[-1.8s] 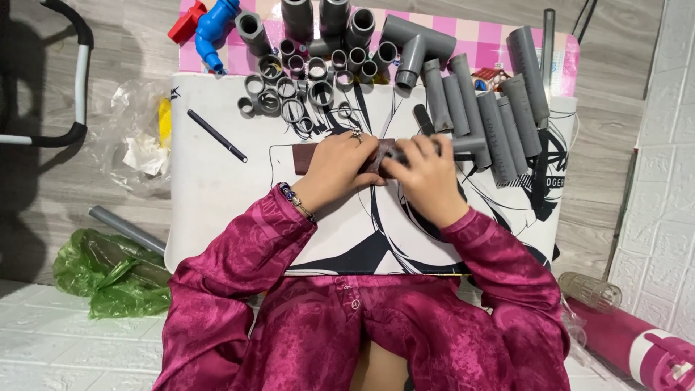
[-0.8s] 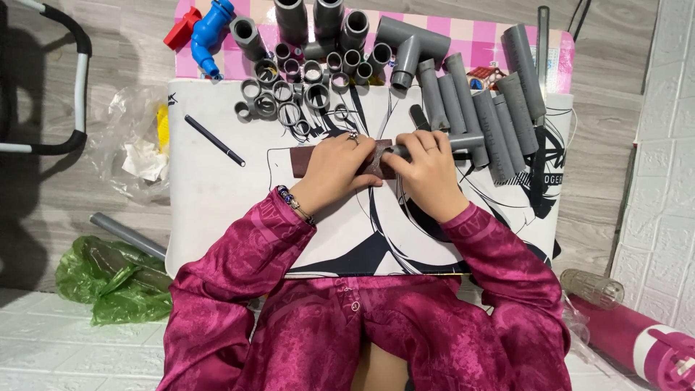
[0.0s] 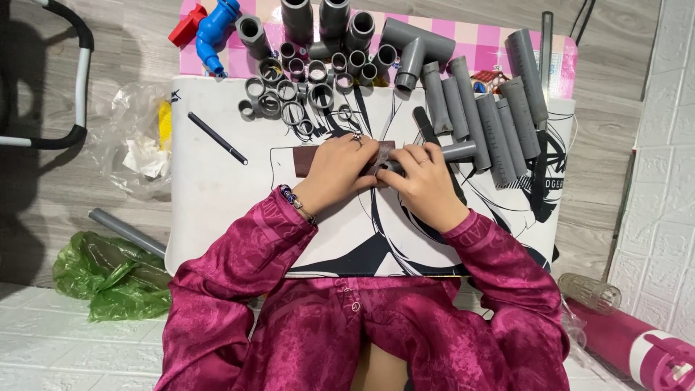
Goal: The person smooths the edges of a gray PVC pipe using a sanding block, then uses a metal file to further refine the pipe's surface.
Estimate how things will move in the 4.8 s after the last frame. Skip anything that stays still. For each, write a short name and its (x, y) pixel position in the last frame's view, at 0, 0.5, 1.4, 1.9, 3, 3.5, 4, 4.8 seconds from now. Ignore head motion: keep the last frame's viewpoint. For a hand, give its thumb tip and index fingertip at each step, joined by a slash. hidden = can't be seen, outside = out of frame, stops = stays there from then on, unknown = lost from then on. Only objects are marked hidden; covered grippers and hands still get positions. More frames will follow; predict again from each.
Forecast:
right hand: (389, 165)/(380, 172) (393, 153)/(387, 158) (386, 167)/(380, 173) (389, 154)/(384, 160) (382, 165)/(381, 170) (388, 162)/(383, 167) (384, 167)/(382, 173) (385, 168)/(382, 174)

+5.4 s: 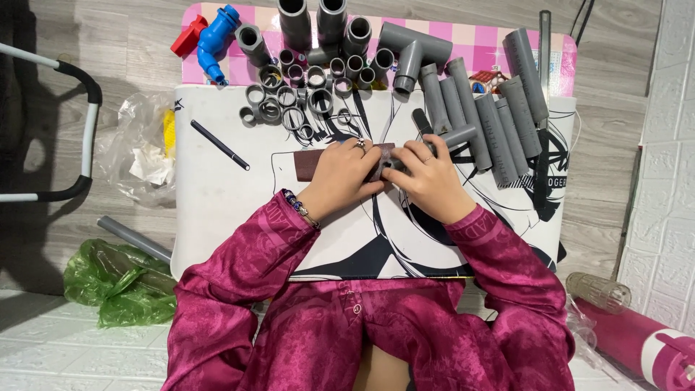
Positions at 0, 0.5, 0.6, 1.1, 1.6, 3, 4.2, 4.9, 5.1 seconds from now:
short gray PVC pipe: (430, 148) (432, 146) (432, 145) (457, 152) (428, 167) (418, 165) (413, 160) stops
left hand: (382, 183)/(376, 156) (383, 184)/(376, 156) (383, 185)/(376, 156) (389, 185)/(376, 157) (401, 190)/(399, 135) (395, 176)/(396, 155) (388, 166)/(386, 159) (386, 164)/(384, 151) (389, 167)/(386, 149)
right hand: (390, 163)/(386, 169) (391, 165)/(387, 172) (391, 165)/(387, 172) (431, 141)/(415, 142) (406, 170)/(412, 168) (399, 169)/(404, 152) (397, 165)/(398, 145) stops

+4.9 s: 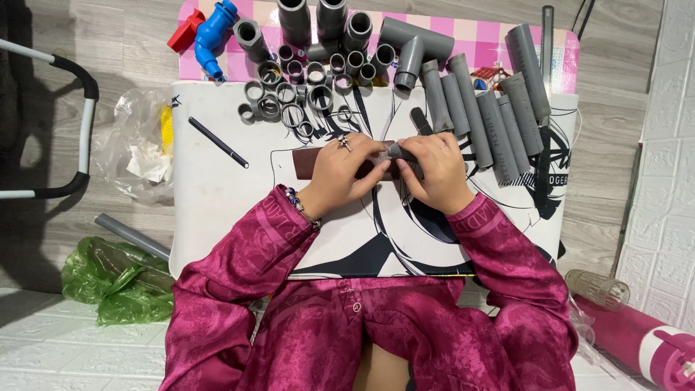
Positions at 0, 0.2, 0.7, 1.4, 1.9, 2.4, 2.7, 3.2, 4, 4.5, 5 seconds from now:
left hand: (386, 160)/(384, 148) (389, 164)/(386, 146) (390, 176)/(394, 139) (393, 185)/(401, 148) (393, 184)/(400, 147) (395, 184)/(402, 147) (393, 181)/(398, 144) (394, 176)/(395, 146) stops
right hand: (397, 159)/(399, 141) (398, 158)/(400, 139) (404, 149)/(409, 131) (411, 145)/(417, 128) (409, 149)/(414, 130) (402, 154)/(407, 135) (403, 152)/(408, 135) (401, 154)/(405, 135) (397, 158)/(399, 141) (394, 162)/(395, 144) (402, 153)/(406, 136)

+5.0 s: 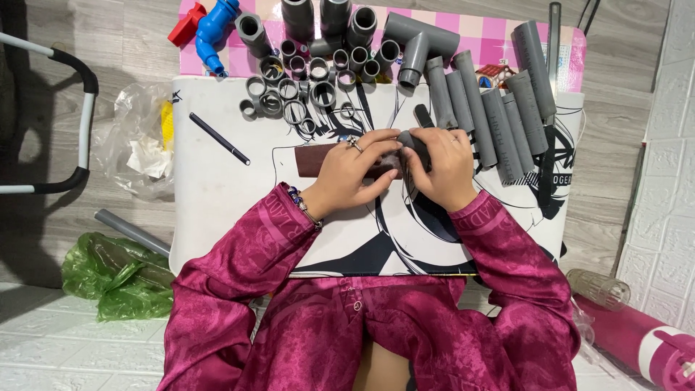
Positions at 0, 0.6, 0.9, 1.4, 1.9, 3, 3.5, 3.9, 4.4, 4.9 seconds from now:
left hand: (395, 171)/(399, 145) (394, 171)/(400, 148) (394, 172)/(398, 148) (393, 175)/(398, 155) (393, 176)/(398, 156) (393, 177)/(398, 157) (391, 178)/(396, 159) (394, 179)/(400, 153) (394, 178)/(402, 148) (397, 178)/(402, 145)

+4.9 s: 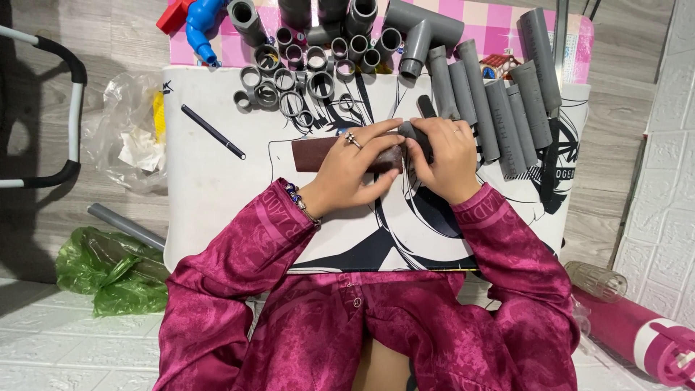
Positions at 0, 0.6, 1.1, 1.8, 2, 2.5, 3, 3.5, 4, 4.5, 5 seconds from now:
left hand: (398, 171)/(403, 137) (405, 191)/(415, 141) (404, 189)/(414, 140) (405, 188)/(411, 142) (404, 190)/(413, 141) (405, 201)/(418, 147) (405, 205)/(418, 148) (406, 210)/(420, 156) (405, 211)/(420, 159) (404, 211)/(421, 157) (403, 204)/(416, 156)
right hand: (406, 136)/(410, 119) (404, 139)/(411, 121) (405, 139)/(410, 121) (403, 141)/(409, 124) (404, 140)/(408, 123) (407, 142)/(410, 124) (407, 145)/(410, 126) (408, 145)/(409, 129) (408, 151)/(411, 134) (405, 153)/(412, 142) (403, 152)/(407, 136)

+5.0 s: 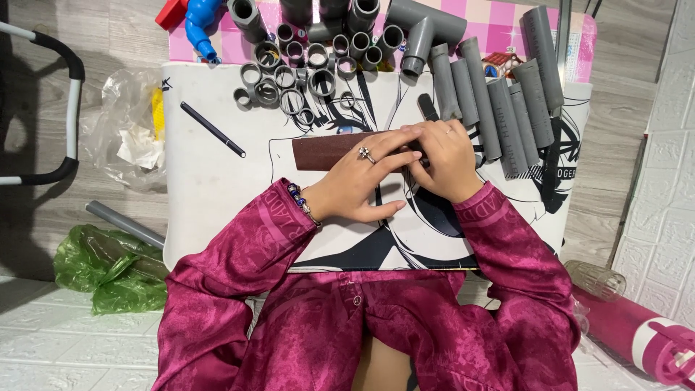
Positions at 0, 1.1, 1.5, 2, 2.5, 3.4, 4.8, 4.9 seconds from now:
left hand: (404, 203)/(417, 154) (406, 202)/(418, 155) (405, 202)/(418, 155) (407, 203)/(418, 158) (406, 200)/(419, 158) (406, 195)/(419, 146) (402, 176)/(410, 144) (402, 177)/(410, 144)

